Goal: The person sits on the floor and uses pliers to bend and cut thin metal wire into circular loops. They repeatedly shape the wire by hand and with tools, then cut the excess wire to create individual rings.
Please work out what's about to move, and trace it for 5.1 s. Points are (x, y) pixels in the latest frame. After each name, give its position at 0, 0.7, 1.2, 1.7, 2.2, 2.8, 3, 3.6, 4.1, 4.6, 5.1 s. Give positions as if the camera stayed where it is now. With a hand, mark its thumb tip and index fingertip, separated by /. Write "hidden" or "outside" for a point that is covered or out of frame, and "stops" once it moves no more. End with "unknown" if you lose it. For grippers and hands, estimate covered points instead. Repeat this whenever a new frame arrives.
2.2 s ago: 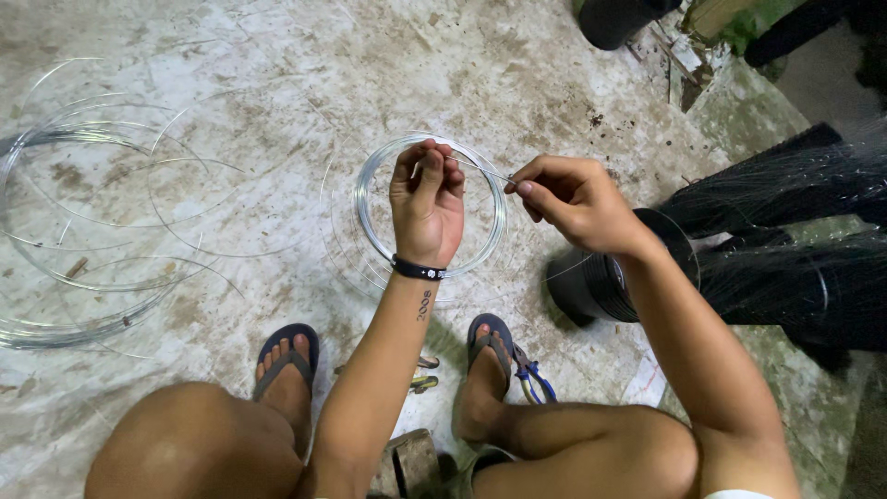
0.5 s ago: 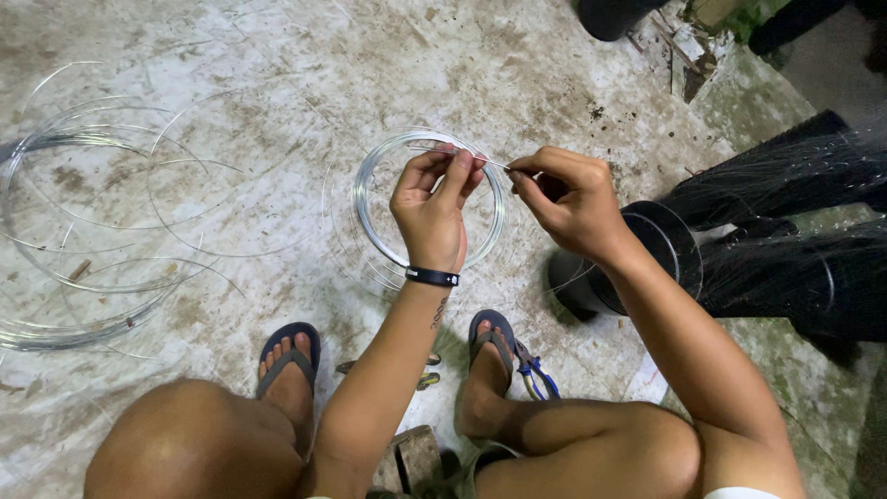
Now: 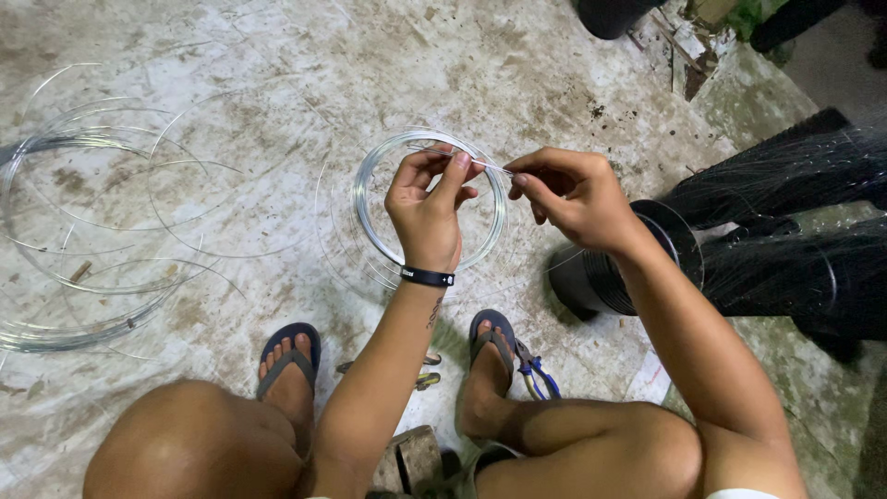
bunch of thin curved wire strands: (493, 168) (497, 171) (480, 172) (477, 170) (477, 166) (469, 160) (468, 159) (468, 158) (468, 143) (546, 165) (493, 175)
left hand: (460, 159)/(451, 153) (473, 164)/(465, 149) (448, 158)/(422, 139) (435, 157)/(424, 145) (434, 151)/(422, 134) (407, 142)/(397, 128) (404, 143)/(394, 132) (408, 143)/(397, 135) (402, 133)/(392, 130) (550, 155)/(536, 150) (469, 166)/(456, 170)
right hand: (517, 179)/(506, 171) (512, 179)/(511, 186) (498, 185)/(498, 192) (498, 184)/(487, 175) (509, 185)/(497, 180) (515, 188)/(508, 183) (516, 189)/(509, 185) (519, 187)/(510, 185) (535, 181)/(528, 187) (545, 173)/(546, 191) (523, 194)/(512, 201)

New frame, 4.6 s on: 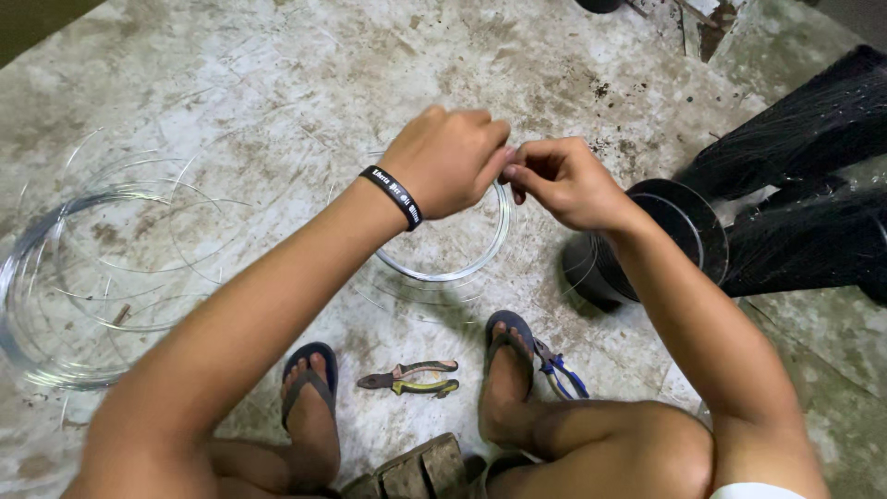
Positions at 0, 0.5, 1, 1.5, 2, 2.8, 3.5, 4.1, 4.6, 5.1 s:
bunch of thin curved wire strands: (504, 165) (447, 184) (451, 206) (437, 182) (454, 209) (451, 204) (451, 203) (444, 196) (439, 188) (450, 213)
left hand: (500, 155)/(489, 152) (416, 180)/(405, 185) (442, 206)/(432, 206) (397, 175)/(391, 179) (448, 207)/(438, 208) (440, 199)/(432, 196) (445, 200)/(435, 198) (428, 190)/(417, 189) (408, 180)/(402, 177) (442, 211)/(434, 209)
right hand: (508, 172)/(514, 190) (483, 198)/(475, 206) (463, 211)/(460, 222) (484, 200)/(476, 210) (461, 212)/(457, 222) (463, 206)/(456, 217) (461, 207)/(452, 218) (467, 206)/(460, 217) (479, 206)/(470, 218) (458, 215)/(451, 227)

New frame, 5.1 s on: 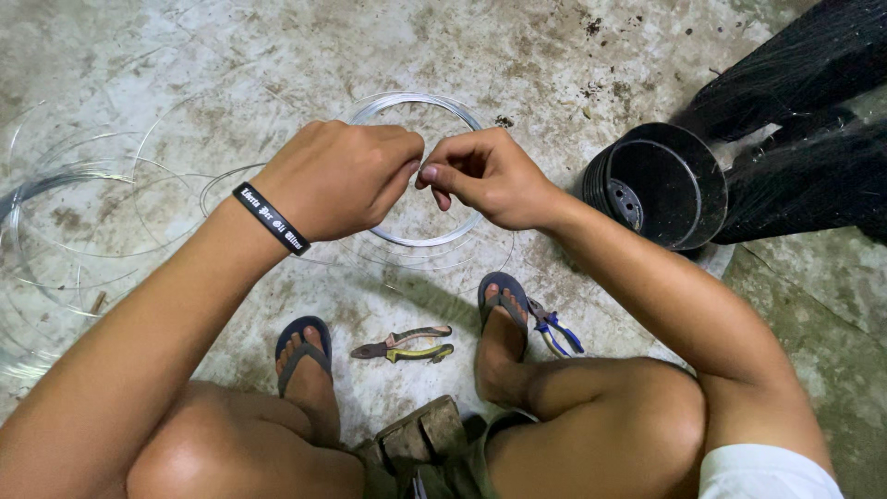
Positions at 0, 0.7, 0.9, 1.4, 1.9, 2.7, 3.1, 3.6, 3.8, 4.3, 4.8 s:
blue-handled pliers: (552, 326) (552, 326) (552, 326) (552, 326) (552, 326) (552, 326) (541, 321) (557, 268) (525, 237) (401, 222) (408, 219)
bunch of thin curved wire strands: (419, 171) (422, 179) (422, 180) (419, 190) (422, 194) (400, 208) (397, 203) (401, 187) (403, 181) (396, 176) (411, 182)
left hand: (407, 169)/(399, 167) (405, 176)/(396, 174) (418, 183)/(405, 186) (413, 194)/(395, 198) (417, 198)/(402, 200) (382, 210)/(378, 211) (383, 206)/(379, 205) (390, 186)/(387, 191) (390, 183)/(389, 187) (386, 177)/(383, 182) (403, 179)/(399, 182)
right hand: (428, 173)/(422, 187) (436, 181)/(437, 197) (429, 185)/(435, 203) (430, 195)/(431, 211) (432, 197)/(436, 213) (500, 195)/(490, 187) (541, 348)/(557, 317) (553, 290)/(553, 274) (532, 267)/(506, 243) (394, 241)/(398, 210) (388, 220)/(397, 194)

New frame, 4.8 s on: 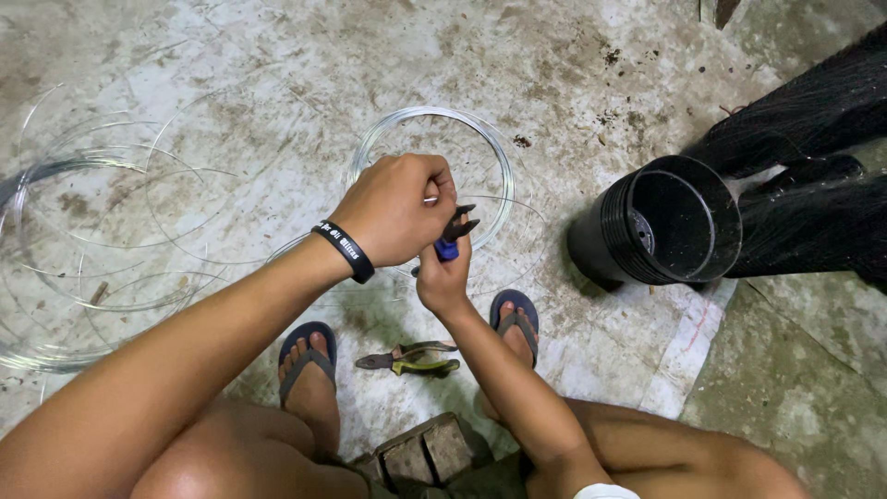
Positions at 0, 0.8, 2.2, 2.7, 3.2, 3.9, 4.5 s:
blue-handled pliers: (450, 236) (467, 226) (479, 232) (482, 225) (481, 222) (468, 225) (463, 224)
bunch of thin curved wire strands: (455, 198) (461, 215) (471, 221) (471, 214) (455, 215) (441, 220) (442, 217)
left hand: (449, 194)/(441, 197) (456, 210)/(448, 212) (470, 220)/(460, 222) (466, 215)/(458, 212) (442, 191)/(433, 189) (409, 160)/(398, 182) (329, 150)/(318, 152)
right hand: (417, 232)/(429, 208) (431, 222)/(439, 201) (442, 213)/(452, 222) (438, 211)/(452, 215) (438, 208)/(448, 217) (425, 217)/(439, 225) (423, 219)/(434, 225)

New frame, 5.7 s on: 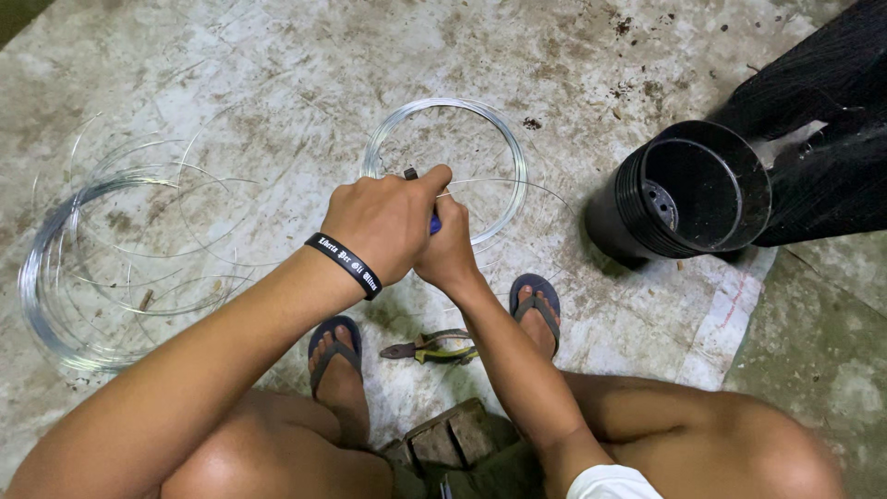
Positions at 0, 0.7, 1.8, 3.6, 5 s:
blue-handled pliers: (425, 205) (427, 199) (507, 215) (509, 180) (482, 201)
bunch of thin curved wire strands: (452, 186) (446, 172) (437, 165) (479, 172) (459, 196)
left hand: (424, 213)/(435, 187) (433, 179)/(429, 177) (394, 152)/(397, 153) unknown
right hand: (392, 220)/(414, 211) (400, 202)/(421, 185) (483, 243)/(466, 205) (481, 190)/(476, 175) (457, 214)/(448, 189)

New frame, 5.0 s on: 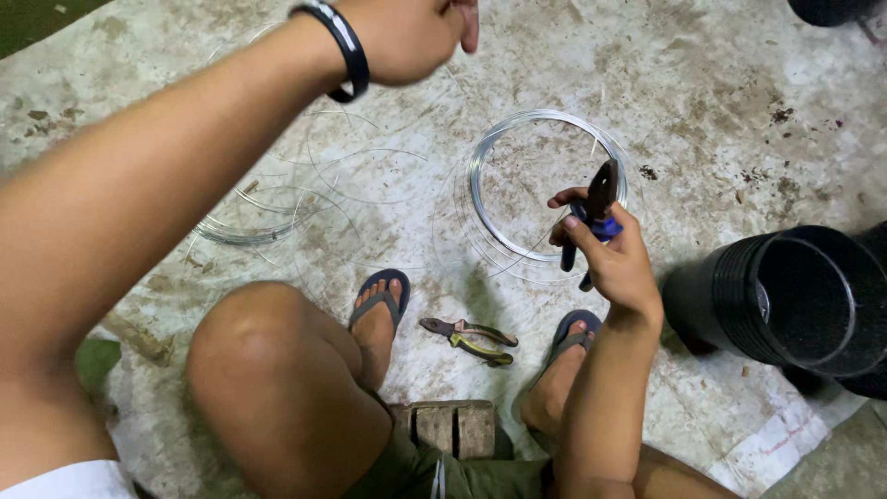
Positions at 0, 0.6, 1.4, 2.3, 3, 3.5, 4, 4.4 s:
blue-handled pliers: (593, 219) (506, 218) (503, 288) (512, 323) stops
bunch of thin curved wire strands: (577, 205) (518, 141) (490, 147) (535, 185) (549, 168) (530, 173) (492, 171) (491, 179)
single thin curved wire strand: hidden hidden hidden hidden (290, 200) (304, 100) (507, 118) (502, 133)
right hand: (568, 221)/(568, 195) (485, 233)/(481, 206) (496, 304)/(505, 290) (520, 196)/(505, 196) (547, 183)/(536, 186) (524, 189)/(511, 190) (479, 210)/(461, 213) (476, 223)/(455, 224)

